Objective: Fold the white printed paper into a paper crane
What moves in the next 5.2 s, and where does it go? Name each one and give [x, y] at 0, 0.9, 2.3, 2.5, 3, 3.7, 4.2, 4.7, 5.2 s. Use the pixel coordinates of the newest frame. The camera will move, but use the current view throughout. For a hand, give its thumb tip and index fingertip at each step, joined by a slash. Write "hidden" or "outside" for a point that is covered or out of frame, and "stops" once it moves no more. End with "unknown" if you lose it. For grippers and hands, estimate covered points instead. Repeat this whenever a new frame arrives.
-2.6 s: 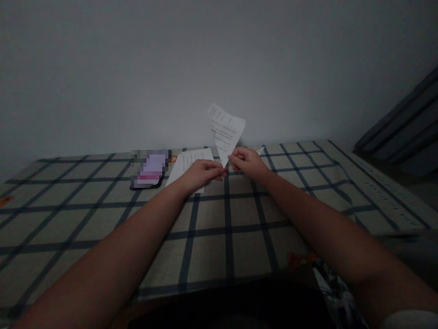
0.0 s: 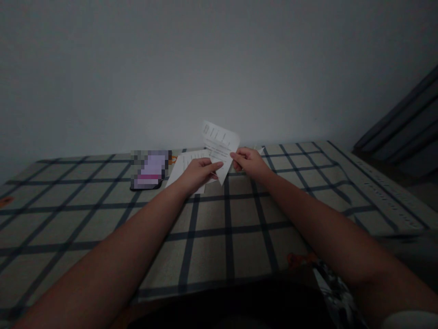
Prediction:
folded white printed paper: [221, 149] [234, 138] [234, 203] [232, 199] [229, 194] [221, 193] [209, 202] [208, 206] [210, 197]
left hand: [223, 164]/[222, 167] [203, 145]/[202, 150] [225, 174]/[222, 178] [225, 171]/[222, 177] [226, 174]/[224, 180] [226, 168]/[227, 175] [224, 178]/[212, 186] [223, 182]/[212, 189] [222, 172]/[218, 180]
right hand: [230, 154]/[235, 164] [227, 156]/[228, 161] [224, 171]/[225, 172] [225, 167]/[226, 168] [226, 161]/[228, 161] [226, 160]/[228, 160] [230, 174]/[232, 175] [235, 173]/[233, 175] [231, 165]/[232, 170]

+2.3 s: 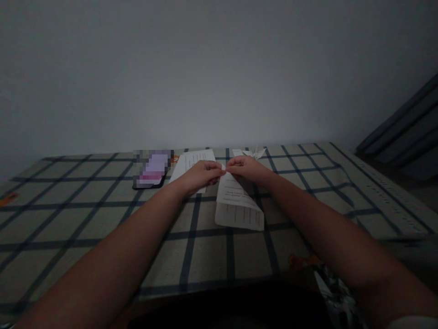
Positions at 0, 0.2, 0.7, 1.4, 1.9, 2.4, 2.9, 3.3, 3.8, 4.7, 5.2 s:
folded white printed paper: [236, 203] [234, 199] [231, 194] [223, 193] [211, 202] [209, 205] [212, 197] [221, 201] [221, 202] [220, 191] [225, 194]
left hand: [227, 174]/[224, 178] [227, 171]/[224, 177] [228, 175]/[226, 180] [229, 168]/[229, 175] [226, 178]/[214, 186] [225, 182]/[214, 189] [224, 172]/[220, 180] [225, 169]/[223, 174] [225, 164]/[223, 167] [214, 154]/[214, 157] [220, 157]/[219, 161]
right hand: [226, 171]/[228, 172] [227, 167]/[229, 168] [228, 161]/[230, 162] [228, 160]/[230, 160] [233, 174]/[234, 175] [237, 173]/[235, 175] [233, 165]/[234, 170] [228, 169]/[231, 174] [226, 166]/[227, 169] [224, 171]/[228, 175] [223, 162]/[225, 166]

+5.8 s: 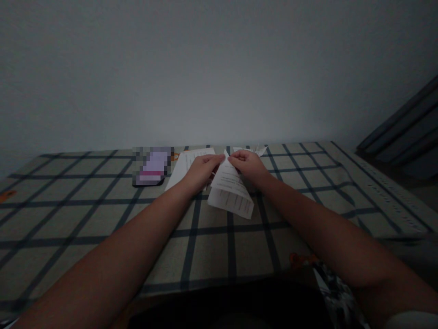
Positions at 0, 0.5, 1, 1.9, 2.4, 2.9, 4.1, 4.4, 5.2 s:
folded white printed paper: [229, 190] [231, 179] [232, 178] [228, 172] [227, 173] [226, 173] [220, 180] [223, 182] [225, 186]
left hand: [226, 158]/[226, 165] [230, 164]/[224, 171] [229, 162]/[224, 168] [224, 158]/[221, 164] [221, 159]/[221, 162] [220, 159]/[219, 162] [206, 145]/[213, 155] [214, 148]/[220, 154] [218, 150]/[224, 153]
right hand: [229, 160]/[230, 162] [230, 154]/[231, 159] [230, 155]/[231, 158] [225, 168]/[225, 171] [224, 169]/[225, 171] [223, 169]/[224, 172] [213, 173]/[223, 178] [221, 157]/[222, 162] [223, 159]/[226, 165]

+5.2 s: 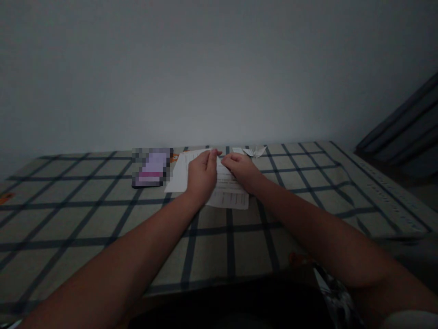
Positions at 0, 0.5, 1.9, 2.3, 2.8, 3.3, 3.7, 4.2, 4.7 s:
folded white printed paper: [224, 187] [220, 184] [213, 183] [226, 166] [230, 159] [227, 162] [223, 175] [225, 186] [222, 197]
left hand: [216, 151]/[222, 154] [209, 146]/[215, 150] [208, 146]/[212, 153] [209, 146]/[218, 157] [224, 166]/[225, 167] [223, 166]/[225, 167] [222, 161]/[222, 163] [224, 162]/[223, 169] [228, 171]/[225, 178]
right hand: [221, 160]/[225, 166] [220, 165]/[225, 169] [216, 168]/[217, 174] [228, 157]/[229, 162] [232, 154]/[231, 156] [232, 154]/[233, 158] [226, 164]/[230, 168] [227, 163]/[230, 166] [228, 160]/[230, 162]

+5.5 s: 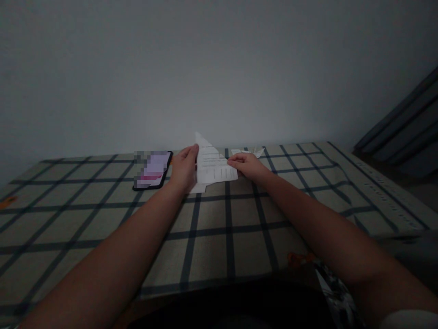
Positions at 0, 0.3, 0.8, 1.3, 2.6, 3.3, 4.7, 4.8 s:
folded white printed paper: [211, 164] [214, 158] [212, 159] [211, 150] [214, 169] [214, 168] [215, 163] [215, 162]
left hand: [200, 144]/[202, 149] [210, 155]/[196, 139] [206, 153]/[198, 139] [199, 154]/[206, 149] [212, 160]/[213, 156] [216, 161]/[207, 142] [213, 155]/[214, 157] [213, 154]/[214, 157]
right hand: [227, 163]/[227, 165] [232, 157]/[229, 155] [232, 160]/[229, 159] [231, 155]/[227, 155] [233, 158]/[228, 157] [230, 160]/[227, 157] [231, 155]/[232, 159] [231, 154]/[232, 158]

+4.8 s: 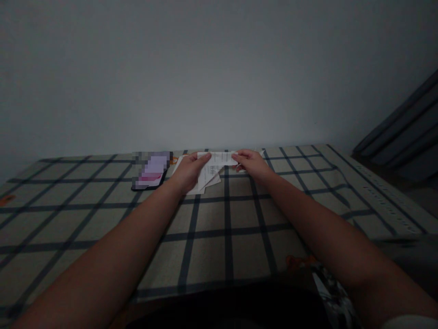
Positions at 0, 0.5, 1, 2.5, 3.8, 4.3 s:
folded white printed paper: [215, 164] [214, 164] [216, 168] [215, 175] [214, 166] [214, 170]
left hand: [213, 155]/[214, 158] [210, 152]/[214, 156] [217, 160]/[217, 162] [220, 165]/[220, 171] [216, 158]/[215, 159] [218, 160]/[217, 162]
right hand: [231, 156]/[231, 160] [231, 155]/[232, 160] [229, 159]/[228, 163] [226, 168]/[225, 171] [230, 158]/[231, 166] [229, 159]/[232, 167]

